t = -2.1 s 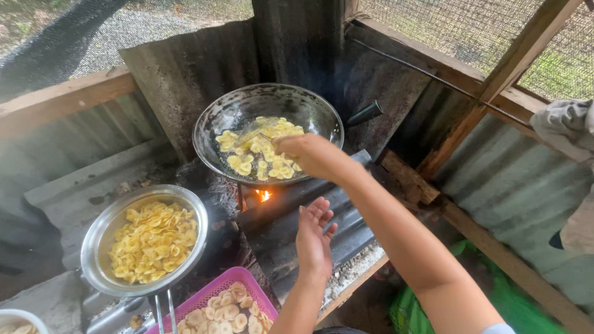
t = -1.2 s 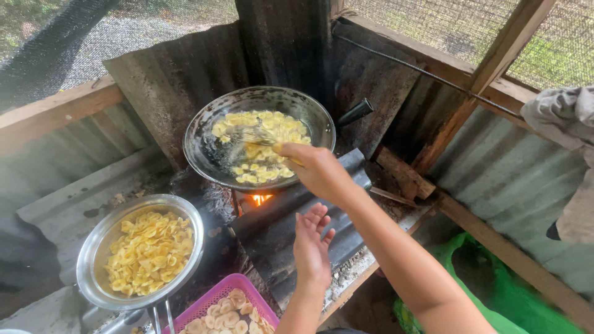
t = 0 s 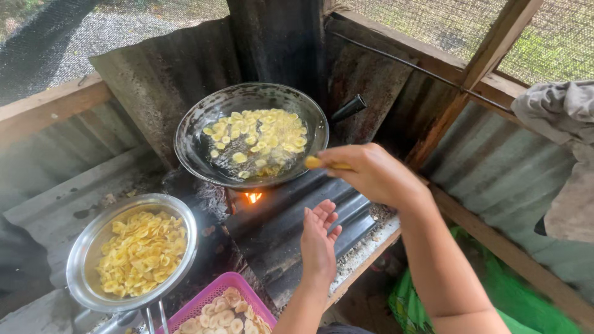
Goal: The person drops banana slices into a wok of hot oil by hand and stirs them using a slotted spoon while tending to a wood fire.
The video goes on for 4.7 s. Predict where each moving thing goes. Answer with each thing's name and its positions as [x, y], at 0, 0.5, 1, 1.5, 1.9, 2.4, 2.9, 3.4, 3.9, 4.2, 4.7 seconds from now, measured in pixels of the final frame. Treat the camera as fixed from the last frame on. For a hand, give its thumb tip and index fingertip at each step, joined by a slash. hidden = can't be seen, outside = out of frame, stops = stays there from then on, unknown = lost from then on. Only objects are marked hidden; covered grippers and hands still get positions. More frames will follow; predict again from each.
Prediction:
wire skimmer with yellow handle: [304, 162] [313, 133] [304, 130] [293, 121] [269, 119] [283, 168] [262, 164] [303, 176] [306, 147] [307, 136] [291, 185]
left hand: [307, 211]/[328, 202] [308, 212]/[328, 206] [309, 213]/[330, 205] [302, 214]/[321, 206] [297, 214]/[317, 205] [301, 212]/[322, 204] [303, 212]/[324, 203] [299, 216]/[320, 208] [307, 218]/[329, 212] [303, 215]/[324, 208] [293, 199]/[305, 188]
right hand: [326, 170]/[319, 158] [322, 139]/[323, 131] [315, 130]/[315, 127] [304, 122]/[304, 118] [277, 126]/[276, 118] [300, 182]/[292, 171] [270, 189]/[267, 176] [328, 194]/[314, 177] [310, 156]/[311, 146] [313, 144]/[315, 136] [309, 211]/[304, 191]

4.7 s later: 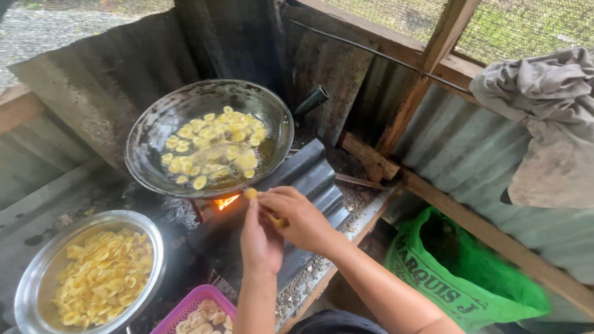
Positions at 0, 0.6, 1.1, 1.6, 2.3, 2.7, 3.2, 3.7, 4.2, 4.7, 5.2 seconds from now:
wire skimmer with yellow handle: [246, 188] [245, 185] [241, 187] [235, 185] [232, 184] [232, 182] [235, 181] [250, 181] [232, 171] [209, 166] [208, 171]
thin firewood stick: [357, 181] [346, 175] [336, 167] [328, 163] [306, 148] [293, 144] [293, 144] [293, 144] hidden hidden hidden
left hand: [252, 203]/[264, 190] [255, 204]/[267, 194] [247, 208]/[260, 198] [242, 208]/[255, 198] [239, 208]/[252, 199] [241, 206]/[254, 198] [242, 205]/[253, 195] [268, 202]/[276, 195] [263, 217]/[268, 206] [267, 220]/[279, 231] [280, 228]/[284, 216]
right hand: [267, 215]/[259, 194] [355, 182]/[354, 166] [346, 171]/[341, 163] [337, 173]/[326, 156] [306, 150]/[302, 148] [299, 148]/[292, 145] [349, 140]/[346, 134] [298, 228]/[279, 194] [253, 200]/[243, 186] [223, 185]/[216, 172] [225, 190]/[218, 174]

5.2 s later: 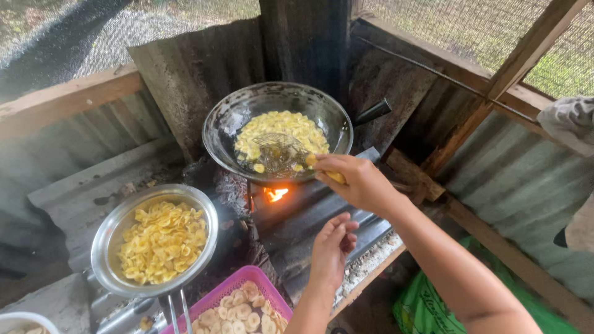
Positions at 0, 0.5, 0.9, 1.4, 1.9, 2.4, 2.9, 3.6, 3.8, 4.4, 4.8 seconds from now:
wire skimmer with yellow handle: [305, 159] [314, 150] [314, 169] [315, 181] [320, 179] [313, 160] [320, 166] [328, 162] [324, 164] [329, 162] [338, 158]
left hand: [341, 226]/[345, 216] [326, 220]/[331, 220] [320, 228]/[324, 228] [317, 214]/[313, 214] [329, 208]/[321, 203] [310, 181]/[320, 175] [316, 184]/[330, 177] [331, 181]/[343, 173] [334, 182]/[344, 178] [338, 172]/[352, 169] [342, 180]/[350, 181]
right hand: [317, 177]/[314, 162] [337, 170]/[334, 157] [326, 190]/[324, 180] [332, 223]/[329, 214] [332, 218]/[344, 209] [318, 180]/[316, 173] [324, 185]/[322, 178] [342, 185]/[335, 175] [343, 186]/[335, 178] [344, 180]/[339, 170] [357, 175]/[354, 162]

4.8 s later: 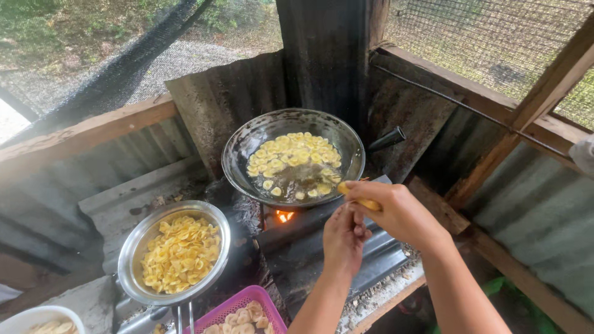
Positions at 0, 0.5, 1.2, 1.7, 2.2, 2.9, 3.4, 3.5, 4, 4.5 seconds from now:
wire skimmer with yellow handle: [338, 186] [338, 189] [334, 168] [323, 160] [297, 154] [318, 180] [320, 182] [327, 193] [347, 163] [337, 161]
left hand: [347, 206]/[354, 208] [339, 208]/[346, 213] [334, 200]/[349, 187] [322, 210]/[339, 201] [320, 220]/[336, 209] [337, 220]/[357, 214] [334, 224]/[357, 218] [331, 226]/[353, 221] [334, 231]/[358, 228] [345, 192]/[355, 185]
right hand: [356, 203]/[354, 190] [354, 214]/[347, 196] [340, 179]/[339, 165] [326, 169]/[325, 158] [301, 170]/[295, 158] [322, 194]/[318, 180] [328, 201]/[318, 187] [348, 218]/[332, 200] [348, 175]/[351, 164] [338, 169]/[337, 158]

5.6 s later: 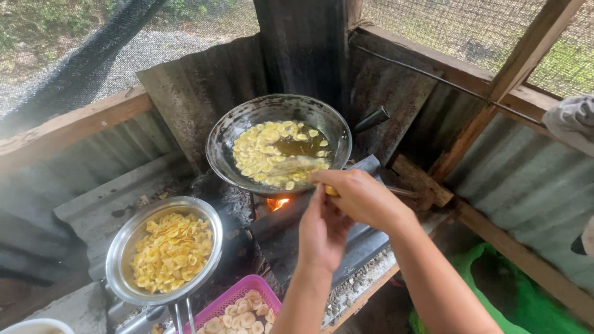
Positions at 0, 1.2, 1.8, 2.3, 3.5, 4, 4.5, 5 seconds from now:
wire skimmer with yellow handle: [312, 175] [299, 154] [279, 146] [309, 166] [339, 150] [338, 141] [327, 133] [307, 160]
left hand: [318, 186]/[335, 181] [311, 196]/[327, 190] [297, 185]/[311, 171] [308, 197]/[333, 181] [333, 207]/[353, 191] [333, 203]/[349, 192] [324, 205]/[337, 193] [321, 202]/[329, 183]
right hand: [331, 194]/[311, 174] [305, 173]/[299, 157] [282, 160]/[273, 148] [331, 197]/[315, 175] [351, 176]/[349, 162] [345, 153]/[348, 144] [335, 137]/[337, 133] [317, 172]/[317, 163]

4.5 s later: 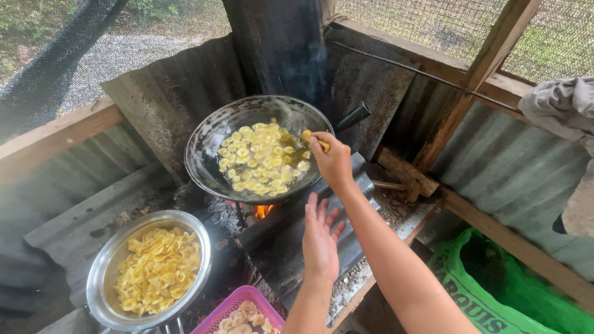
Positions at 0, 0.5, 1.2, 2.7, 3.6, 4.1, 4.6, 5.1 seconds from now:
wire skimmer with yellow handle: [303, 134] [285, 164] [259, 167] [302, 171] [313, 153] [295, 177] [304, 179] [311, 185]
left hand: [307, 208]/[319, 193] [303, 205]/[309, 184] [288, 213]/[301, 196] [310, 212]/[329, 194] [313, 211]/[335, 195] [309, 213]/[329, 198] [305, 213]/[329, 196] [313, 208]/[334, 194]
right hand: [312, 136]/[314, 132] [296, 175]/[295, 166] [269, 176]/[267, 166] [318, 189]/[314, 175] [329, 160]/[329, 153] [310, 197]/[305, 181] [329, 201]/[325, 183] [340, 208]/[330, 189]

